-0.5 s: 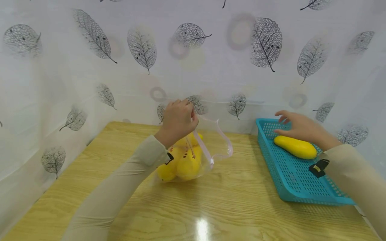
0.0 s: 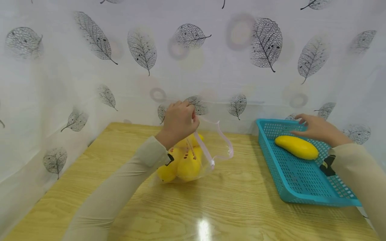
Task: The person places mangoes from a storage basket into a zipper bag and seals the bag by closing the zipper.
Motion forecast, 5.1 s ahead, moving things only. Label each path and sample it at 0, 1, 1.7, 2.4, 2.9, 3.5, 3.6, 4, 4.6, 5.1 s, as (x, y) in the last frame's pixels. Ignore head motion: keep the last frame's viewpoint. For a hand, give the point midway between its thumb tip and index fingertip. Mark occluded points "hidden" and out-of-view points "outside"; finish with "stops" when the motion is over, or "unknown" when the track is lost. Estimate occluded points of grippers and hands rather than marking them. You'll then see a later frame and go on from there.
right hand: (293, 126) (296, 140) (294, 144) stops

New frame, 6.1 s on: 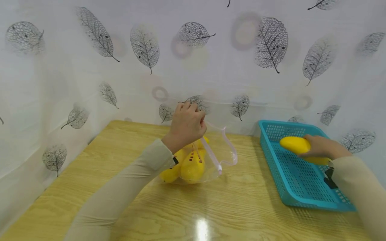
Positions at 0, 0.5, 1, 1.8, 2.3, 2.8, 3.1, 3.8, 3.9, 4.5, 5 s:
long yellow mango: (304, 149) (303, 148) (301, 142) (290, 135) (277, 133) (263, 135) (254, 137) (240, 146) (239, 147) (231, 148) (223, 149)
right hand: (300, 148) (299, 146) (297, 141) (286, 133) (275, 132) (260, 134) (251, 137) (239, 145) (238, 146) (231, 149) (224, 149)

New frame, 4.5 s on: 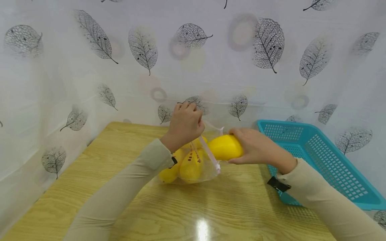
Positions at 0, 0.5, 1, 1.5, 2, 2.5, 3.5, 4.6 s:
long yellow mango: (229, 148) (221, 149) (217, 152) (211, 150) (208, 153) (207, 153) (203, 154) (194, 158)
left hand: (197, 123) (197, 123) (197, 121) (197, 121) (196, 119) (194, 119) (199, 126) (204, 133)
right hand: (229, 148) (222, 149) (223, 151) (219, 151) (220, 150) (227, 152) (221, 154) (209, 145)

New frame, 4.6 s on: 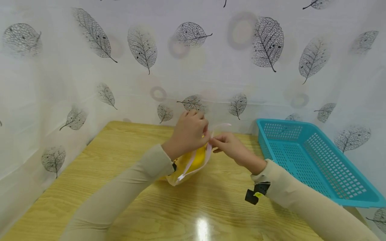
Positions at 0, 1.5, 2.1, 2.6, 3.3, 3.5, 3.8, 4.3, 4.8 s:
clear zipper bag with mangoes: (190, 156) (185, 159) (185, 152) (185, 149) (187, 145) (187, 145) stops
long yellow mango: (194, 157) hidden (194, 146) (191, 145) (190, 142) (190, 142) (191, 142) stops
left hand: (204, 132) (199, 162) (191, 151) (189, 144) (182, 146) (183, 145) (185, 145) (178, 150) (176, 153)
right hand: (209, 144) (209, 151) (208, 144) (204, 140) (206, 141) (203, 143) (199, 144) (204, 139) (209, 141)

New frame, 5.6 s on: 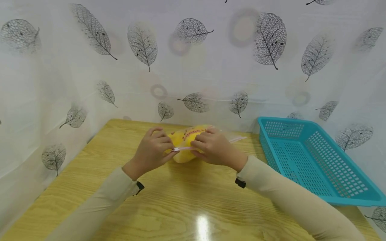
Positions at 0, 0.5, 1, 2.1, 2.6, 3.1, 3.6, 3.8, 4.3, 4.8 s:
left hand: (175, 151) (175, 152) (177, 155) (175, 148) (174, 147) (170, 148) (170, 149) (169, 149) (163, 149) (177, 146)
right hand: (191, 149) (178, 153) (181, 154) (188, 150) (186, 149) (191, 150) (198, 149) (201, 149) (206, 146) (204, 143)

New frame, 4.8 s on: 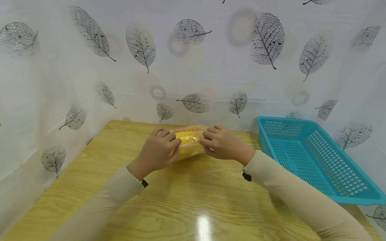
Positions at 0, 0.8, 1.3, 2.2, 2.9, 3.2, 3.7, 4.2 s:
clear zipper bag with mangoes: (189, 141) (189, 142) (189, 142) (186, 143) (182, 147) (179, 146) (176, 146) (176, 147)
long yellow mango: (185, 143) (184, 143) (183, 144) (180, 145) (176, 150) (172, 151) (172, 153) (180, 158)
left hand: (175, 147) (172, 146) (168, 148) (160, 150) (149, 158) (146, 161) (153, 172) (172, 176)
right hand: (203, 144) (204, 145) (213, 147) (217, 152) (204, 167) (201, 166) (203, 157) (203, 159)

